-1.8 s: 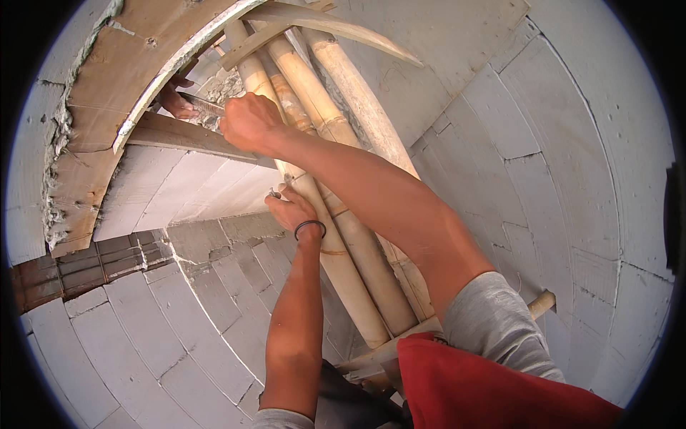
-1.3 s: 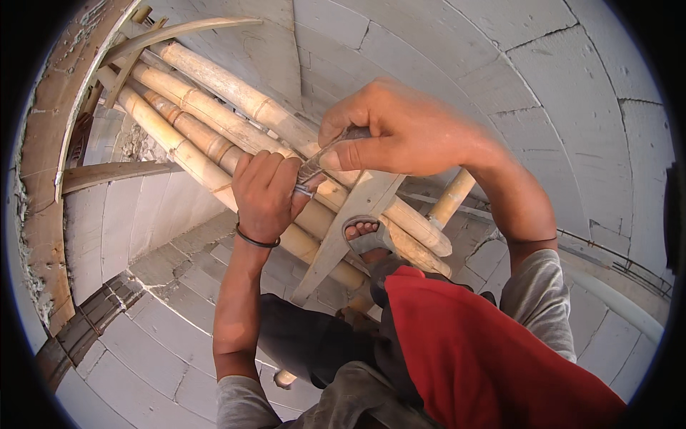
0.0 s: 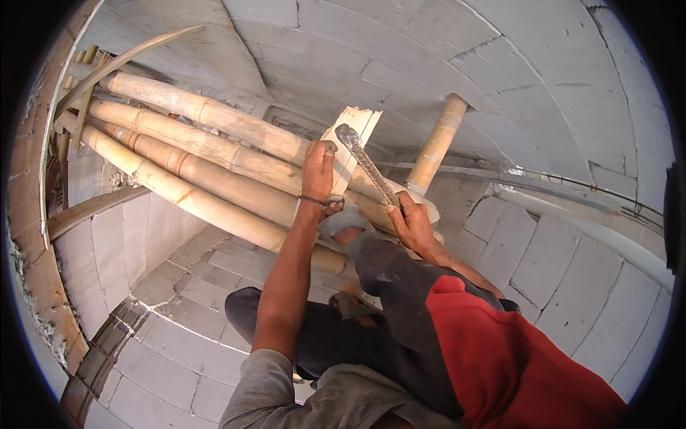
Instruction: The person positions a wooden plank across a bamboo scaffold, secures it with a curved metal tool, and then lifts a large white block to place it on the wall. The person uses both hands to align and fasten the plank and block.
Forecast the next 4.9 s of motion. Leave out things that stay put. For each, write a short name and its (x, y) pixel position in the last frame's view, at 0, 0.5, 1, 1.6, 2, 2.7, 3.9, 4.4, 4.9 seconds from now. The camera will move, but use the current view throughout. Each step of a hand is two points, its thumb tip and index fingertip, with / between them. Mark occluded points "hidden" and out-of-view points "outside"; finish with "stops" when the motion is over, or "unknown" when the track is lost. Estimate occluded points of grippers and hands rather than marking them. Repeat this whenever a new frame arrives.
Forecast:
hooked rebar crowbar: (374, 174) (361, 175) (366, 163) (354, 164) (472, 182) (418, 125) (356, 178) (438, 156) (348, 187)
left hand: (332, 148)/(333, 147) (331, 152)/(329, 147) (331, 153)/(331, 149) (297, 200)/(290, 203) (304, 199)/(296, 203) (306, 202)/(298, 205) (302, 190)/(295, 194) (303, 198)/(297, 203) (282, 241)/(285, 238)
right hand: (389, 206)/(394, 203) (379, 201)/(389, 206) (374, 192)/(385, 201) (380, 190)/(389, 195) (404, 194)/(407, 197) (418, 163)/(425, 178) (373, 195)/(383, 195) (405, 187)/(406, 192) (372, 210)/(384, 210)

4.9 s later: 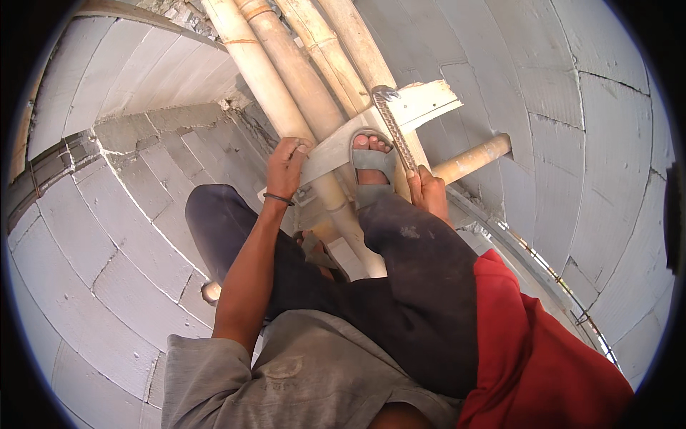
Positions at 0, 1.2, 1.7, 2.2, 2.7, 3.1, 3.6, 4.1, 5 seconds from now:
hooked rebar crowbar: (399, 139) (399, 195) (361, 155) (377, 185) (377, 168) (367, 145) (368, 168) (363, 144) (413, 85)
left hand: (303, 147)/(307, 146) (286, 151)/(282, 157) (283, 151)/(280, 158) (279, 151)/(278, 157) (278, 146)/(275, 151) (279, 152)/(276, 157) stops
right hand: (408, 172)/(414, 180) (386, 187)/(403, 181) (383, 174)/(401, 172) (390, 191)/(405, 183) (396, 188)/(410, 180) (387, 176)/(403, 170) (386, 181)/(398, 174) (386, 163)/(403, 160) (459, 107)/(458, 97)

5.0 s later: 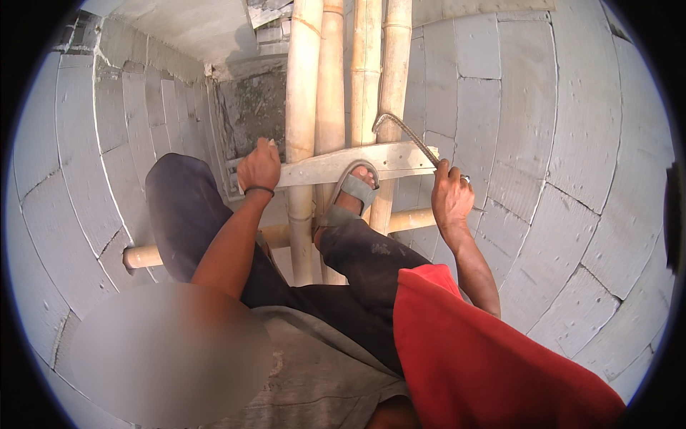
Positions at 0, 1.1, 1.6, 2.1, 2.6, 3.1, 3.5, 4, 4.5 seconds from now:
hooked rebar crowbar: (418, 143) (409, 89) (423, 62) (439, 114) (420, 190) (391, 192) (382, 197) (395, 234) (374, 206)
left hand: (273, 143)/(265, 151) (356, 133)/(357, 122) (375, 140)/(375, 135) (379, 138)/(376, 137) (375, 123)/(371, 129) (365, 149)/(365, 150) (365, 163)/(370, 162) stops
right hand: (445, 175)/(448, 168) (428, 85)/(446, 70) (441, 71)/(462, 68) (441, 138)/(439, 158) (411, 214)/(401, 229) (392, 220)/(392, 233) (383, 228)/(383, 233) (385, 234)/(387, 236) (380, 233)/(384, 240)

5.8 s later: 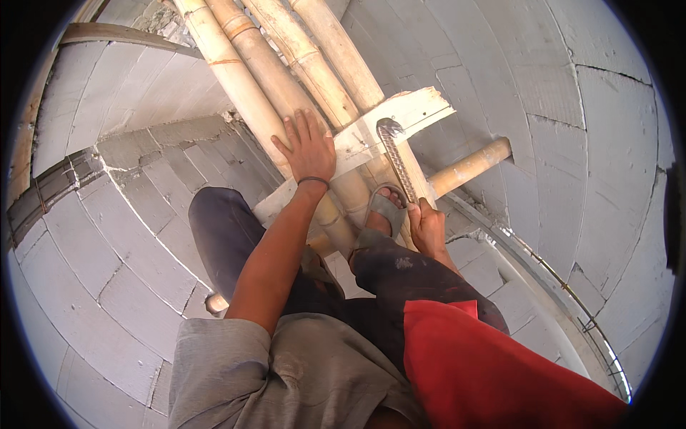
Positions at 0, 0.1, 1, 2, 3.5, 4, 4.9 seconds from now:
hooked rebar crowbar: (400, 169) (459, 163) (476, 227) (462, 142) (394, 160) (451, 161) (452, 191)
left hand: (325, 133)/(304, 109) (322, 133)/(302, 109) (326, 127)/(305, 105) (368, 138)/(363, 116) (331, 122)/(313, 101) (357, 139)/(355, 120) (333, 132)/(327, 108)
right hand: (414, 199)/(420, 204) (436, 203)/(435, 205) (436, 204)/(444, 204) (455, 181)/(449, 193) (422, 200)/(431, 199) (442, 198)/(438, 202) (432, 214)/(440, 204)

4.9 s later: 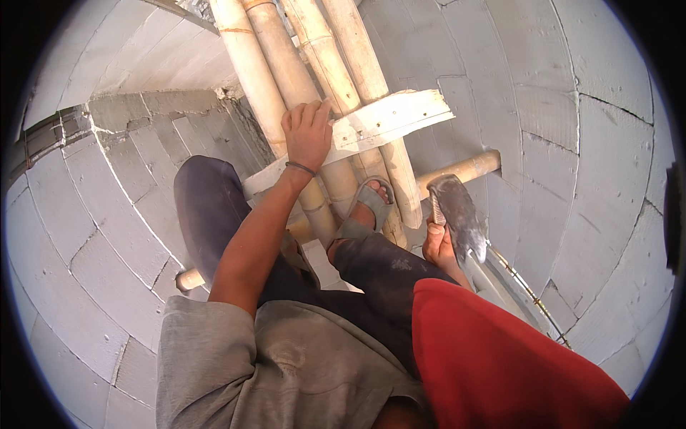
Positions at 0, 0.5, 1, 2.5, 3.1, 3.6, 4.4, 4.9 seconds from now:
hooked rebar crowbar: (443, 204) (476, 205) (445, 246) (375, 163) (491, 262) (536, 307) (548, 328) (555, 338)
left hand: (333, 128)/(332, 104) (321, 116)/(309, 92) (323, 118)/(314, 92) (308, 110)/(302, 89) (301, 104)/(291, 84) (477, 121)/(490, 103) (526, 194)/(534, 188) (504, 183)/(511, 175)
right hand: (421, 223)/(429, 215) (438, 211)/(437, 208) (422, 211)/(424, 212) (386, 193)/(392, 195) (476, 271)/(471, 273) (519, 319)/(514, 320) (529, 333)/(534, 333) (543, 345)/(540, 346)

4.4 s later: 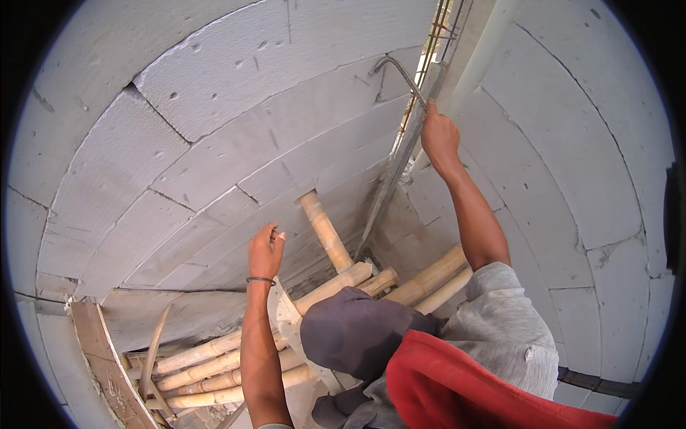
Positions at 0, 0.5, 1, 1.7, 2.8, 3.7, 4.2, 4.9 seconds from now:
hooked rebar crowbar: (415, 89) (416, 79) (424, 57) (432, 72) (406, 77) (349, 178) (283, 293) (225, 337)
left hand: (282, 236)/(276, 225) (286, 250)/(281, 241) (348, 116)/(355, 116) (387, 99)/(390, 97) (372, 87)/(378, 93) (287, 330)/(291, 334) (304, 370)/(307, 370) (303, 360)/(303, 363)
right hand: (429, 117)/(431, 104) (431, 94)/(438, 94) (440, 59)/(448, 58) (450, 91)/(455, 81) (411, 100)/(419, 97) (361, 198)/(374, 203) (298, 286)/(298, 277) (240, 334)/(244, 322)

